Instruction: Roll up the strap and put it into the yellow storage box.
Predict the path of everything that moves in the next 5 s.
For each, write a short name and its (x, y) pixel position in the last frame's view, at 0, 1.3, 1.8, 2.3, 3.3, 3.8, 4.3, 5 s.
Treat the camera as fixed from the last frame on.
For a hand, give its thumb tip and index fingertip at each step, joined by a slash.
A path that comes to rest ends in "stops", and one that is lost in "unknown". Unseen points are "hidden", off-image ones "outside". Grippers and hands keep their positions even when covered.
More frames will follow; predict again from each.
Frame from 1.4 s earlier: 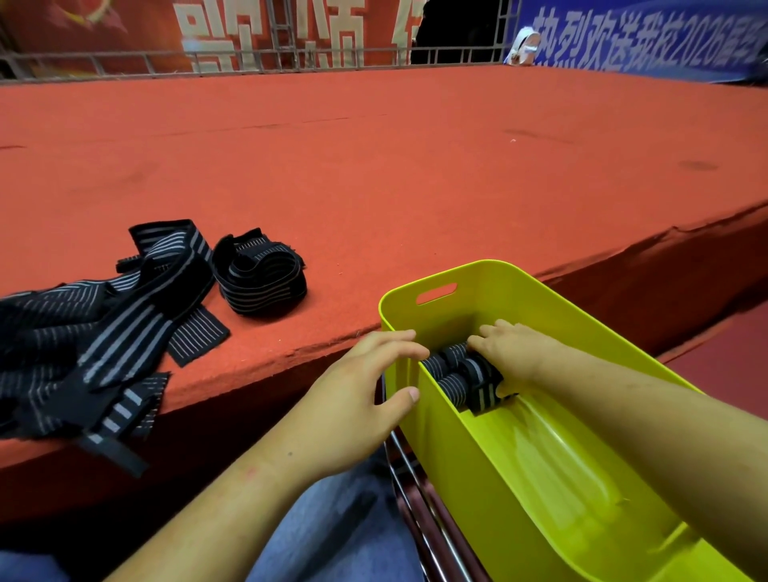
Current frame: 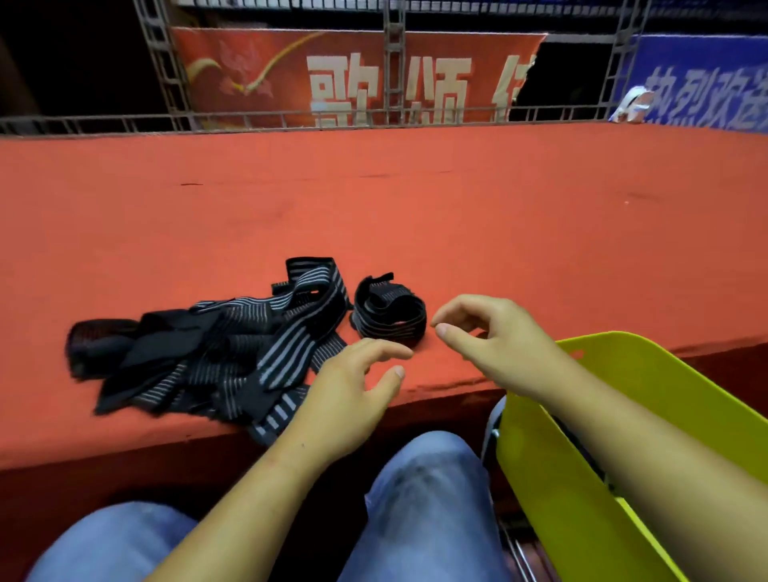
black strap with thin white stripes: (226, 360) (226, 360) (226, 360) (238, 370) (245, 363) (265, 403) (273, 422) (233, 497)
black strap with wide gray stripes: (312, 314) (312, 314) (303, 329) (306, 334) (270, 355) stops
left hand: (400, 370)/(413, 357) (247, 405)/(258, 388) (250, 409)/(236, 382) (250, 401)/(238, 411) (256, 417)/(249, 413) (253, 407)/(251, 369) (239, 388)/(241, 355) (167, 444)/(158, 407)
right hand: (437, 330)/(433, 331) (270, 422)/(284, 395) (303, 383)/(303, 393) (336, 379)/(329, 382) (267, 372)/(249, 386) (296, 428)/(286, 408) (318, 445)/(314, 434) (322, 471)/(312, 470)

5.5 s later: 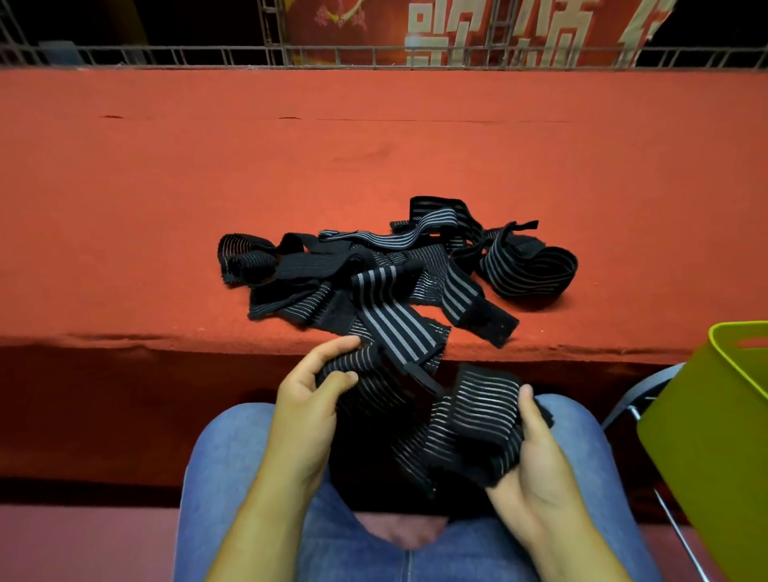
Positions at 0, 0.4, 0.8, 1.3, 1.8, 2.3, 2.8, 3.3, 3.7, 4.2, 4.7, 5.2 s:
black strap with thin white stripes: (444, 426) (456, 419) (466, 421) (431, 404) (432, 424) (436, 424) (434, 429) (423, 412) (417, 404) (421, 419) (440, 423) (410, 442)
left hand: (352, 379)/(363, 342) (404, 417)/(423, 385) (428, 424)/(433, 398) (392, 391)/(397, 364) (403, 394)/(401, 361) (390, 380)/(380, 343) (400, 387)/(409, 368) (349, 365)/(352, 337) (306, 365)/(294, 329) (373, 360)/(384, 334) (364, 359)/(372, 330) (383, 359)/(394, 330)
right hand: (523, 385)/(472, 385) (520, 363)/(462, 372) (496, 414)/(461, 379) (449, 401)/(432, 388) (452, 420)/(439, 398) (454, 430)/(438, 417) (441, 397)/(435, 389) (450, 410)/(448, 424) (481, 394)/(471, 395) (456, 397)/(445, 405) (463, 392)/(456, 362) (406, 406)/(420, 371)

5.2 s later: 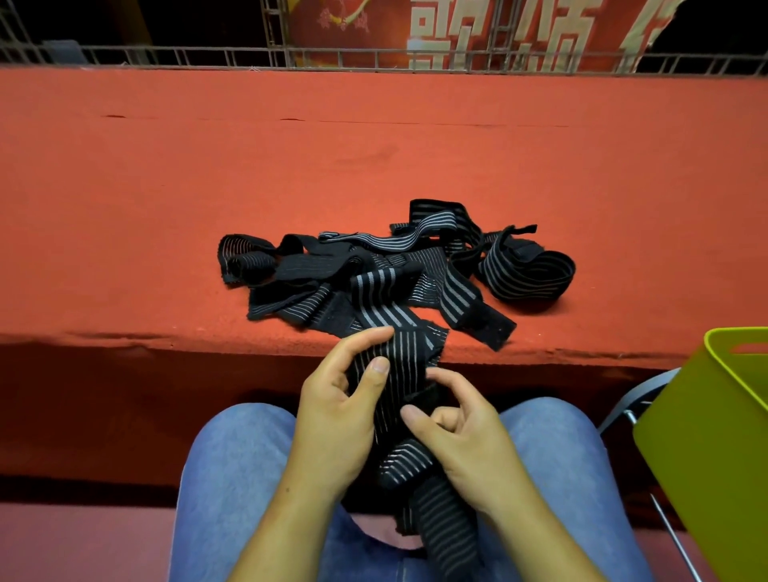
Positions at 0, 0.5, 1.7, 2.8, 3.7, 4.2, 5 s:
black strap with thin white stripes: (406, 444) (390, 434) (420, 436) (425, 425) (409, 450) (421, 426) (425, 427)
left hand: (380, 361)/(391, 332) (319, 324)/(324, 296) (375, 356)/(393, 330) (409, 354)/(413, 364) (383, 322)/(385, 372) (387, 351)/(418, 350) (393, 356)/(433, 351)
right hand: (402, 408)/(416, 373) (440, 412)/(434, 401) (455, 397)/(454, 363) (447, 382)/(487, 389) (419, 414)/(396, 394) (443, 376)/(425, 377) (445, 371)/(423, 374)

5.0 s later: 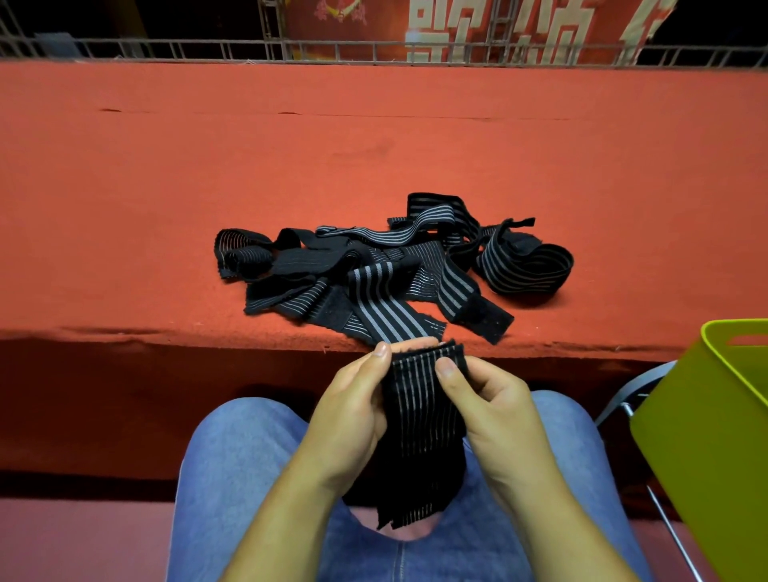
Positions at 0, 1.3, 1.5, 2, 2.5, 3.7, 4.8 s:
black strap with thin white stripes: (422, 420) (426, 410) (426, 407) (432, 410) (431, 399) (432, 398) (438, 396)
left hand: (390, 349)/(430, 344) (406, 366)/(418, 344) (403, 366)/(420, 348) (417, 385)/(426, 366) (414, 376)/(414, 338) (416, 381)/(419, 352) (419, 387)/(422, 355)
right hand: (442, 363)/(420, 367) (452, 366)/(444, 356) (445, 373)/(437, 363) (452, 381)/(444, 346) (451, 373)/(440, 359) (448, 380)/(443, 352) (446, 373)/(446, 357)

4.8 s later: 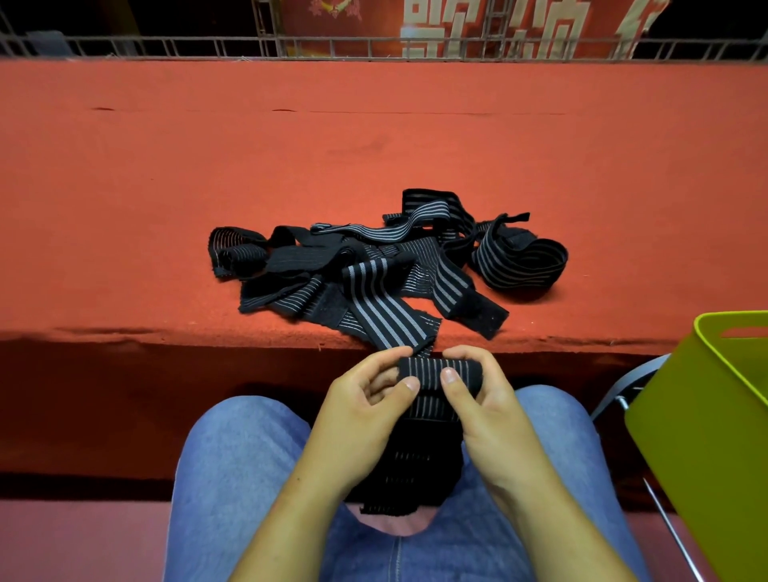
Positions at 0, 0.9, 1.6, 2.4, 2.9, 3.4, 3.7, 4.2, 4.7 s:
left hand: (414, 382)/(416, 351) (415, 389)/(418, 347) (418, 372)/(415, 334) (408, 395)/(429, 350) (415, 379)/(419, 353) (407, 385)/(415, 348) (407, 398)/(424, 359) (417, 379)/(418, 354) (412, 394)/(416, 357)
right hand: (440, 368)/(440, 353) (436, 374)/(434, 358) (439, 384)/(430, 350) (436, 361)/(419, 364) (437, 382)/(437, 345) (427, 387)/(426, 359) (435, 363)/(416, 370) (431, 388)/(429, 354) (426, 382)/(423, 367)

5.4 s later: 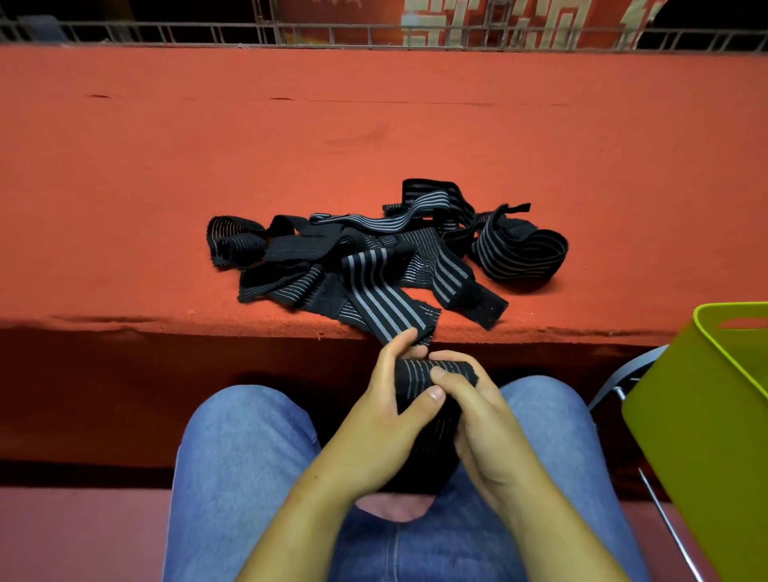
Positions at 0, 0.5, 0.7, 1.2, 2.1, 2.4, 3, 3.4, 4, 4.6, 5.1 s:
black strap with thin white stripes: (432, 384) (432, 388) (432, 389) (437, 387) (429, 388) (428, 384) (439, 377) (496, 362) (685, 336) outside outside
left hand: (436, 388)/(422, 329) (417, 372)/(423, 356) (419, 381)/(421, 357) (415, 394)/(426, 352) (414, 388)/(418, 354) (414, 397)/(418, 352) (428, 384)/(427, 360) (483, 358)/(486, 337) (660, 331)/(657, 324) outside (762, 412)/outside
right hand: (433, 375)/(424, 360) (431, 372)/(432, 356) (437, 367)/(433, 357) (439, 363)/(426, 364) (432, 377)/(425, 363) (431, 374)/(425, 364) (440, 377)/(440, 357) (502, 351)/(501, 343) (707, 336)/(675, 320) outside (757, 472)/(746, 463)

